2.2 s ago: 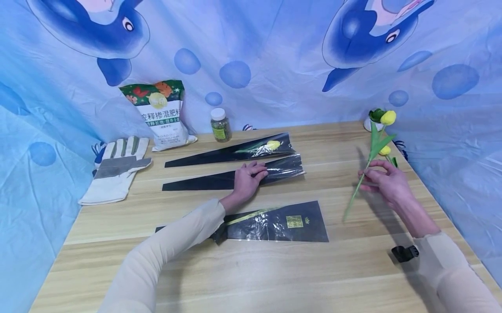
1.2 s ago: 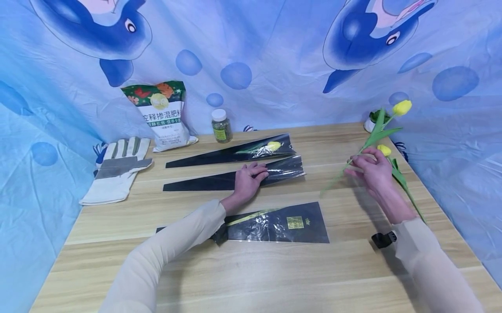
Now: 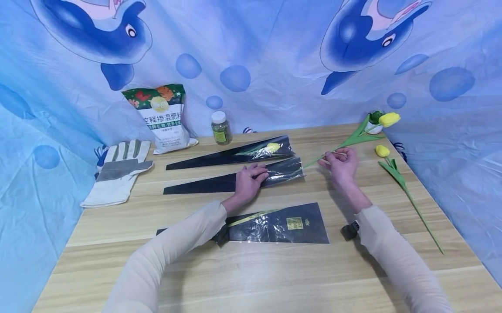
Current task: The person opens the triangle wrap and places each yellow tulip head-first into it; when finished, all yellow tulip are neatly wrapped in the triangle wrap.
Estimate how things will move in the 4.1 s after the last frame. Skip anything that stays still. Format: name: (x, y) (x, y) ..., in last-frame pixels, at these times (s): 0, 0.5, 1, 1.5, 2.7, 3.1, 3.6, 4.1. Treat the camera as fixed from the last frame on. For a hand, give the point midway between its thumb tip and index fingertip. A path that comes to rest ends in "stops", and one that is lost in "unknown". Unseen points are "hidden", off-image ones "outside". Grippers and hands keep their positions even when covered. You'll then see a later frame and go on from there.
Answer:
yellow tulip with green stem: (347, 143) (336, 152) (327, 157) (321, 160) (313, 164) (310, 164) stops
right hand: (329, 152) (319, 158) (312, 162) (307, 164) (307, 166) (304, 169) (320, 165) (340, 151)

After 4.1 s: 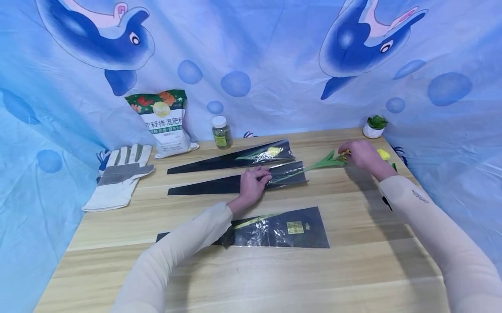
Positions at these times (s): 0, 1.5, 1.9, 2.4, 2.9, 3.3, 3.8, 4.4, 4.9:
yellow tulip with green stem: (307, 170) (305, 171) (297, 174) (289, 176) (280, 178) (276, 179) (275, 179) (274, 179) (264, 180)
right hand: (340, 154) (332, 163) (325, 166) (316, 170) (308, 174) (305, 176) (315, 169) (315, 170) (306, 174)

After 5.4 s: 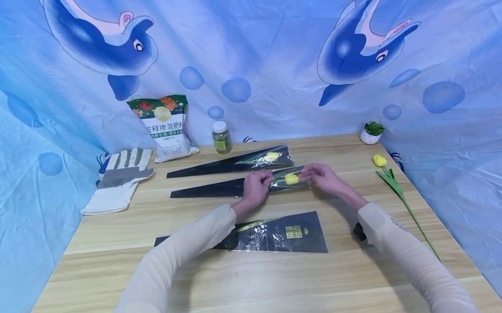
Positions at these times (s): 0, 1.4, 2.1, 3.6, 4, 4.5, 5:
black triangular wrap with gold label: (253, 236) (251, 231) (253, 224) (251, 220) stops
left hand: (270, 177) (283, 224) (285, 219) (281, 210) stops
right hand: (303, 176) (329, 200) (327, 207) (407, 200) (408, 202) (407, 203) (403, 201)

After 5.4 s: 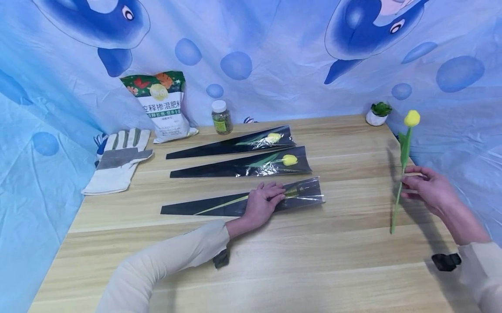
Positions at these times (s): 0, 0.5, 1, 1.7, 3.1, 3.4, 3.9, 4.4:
yellow tulip with green stem: (403, 170) (400, 159) (395, 155) (382, 157) (374, 155) (362, 161) (354, 166) (349, 173)
right hand: (401, 175) (397, 167) (387, 164) (377, 163) (364, 162) (354, 166) (343, 171) (336, 178)

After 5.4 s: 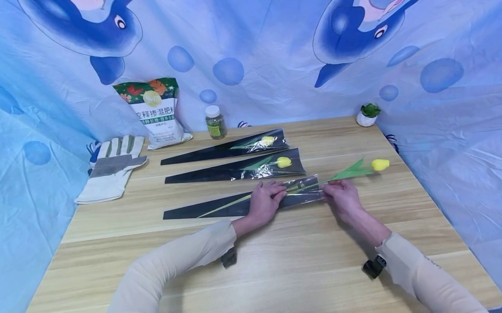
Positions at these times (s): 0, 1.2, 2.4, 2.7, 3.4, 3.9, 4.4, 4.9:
yellow tulip with green stem: (329, 180) (322, 183) (317, 183) (315, 184) (312, 187) (313, 188) (299, 190) (288, 192)
right hand: (322, 185) (357, 172) (353, 172) (352, 174) (349, 180) (348, 182) (331, 186) (320, 189)

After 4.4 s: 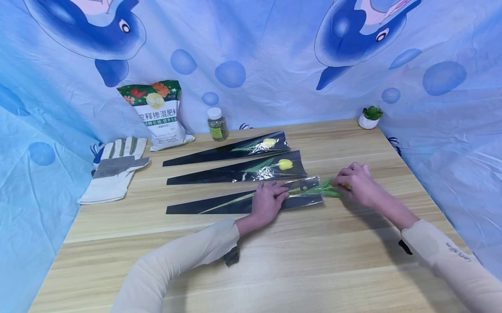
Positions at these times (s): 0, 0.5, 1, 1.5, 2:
yellow tulip with green stem: (300, 192) (289, 194) (286, 195) (285, 195) hidden
right hand: (332, 189) (322, 192) (321, 191) (333, 188) unknown

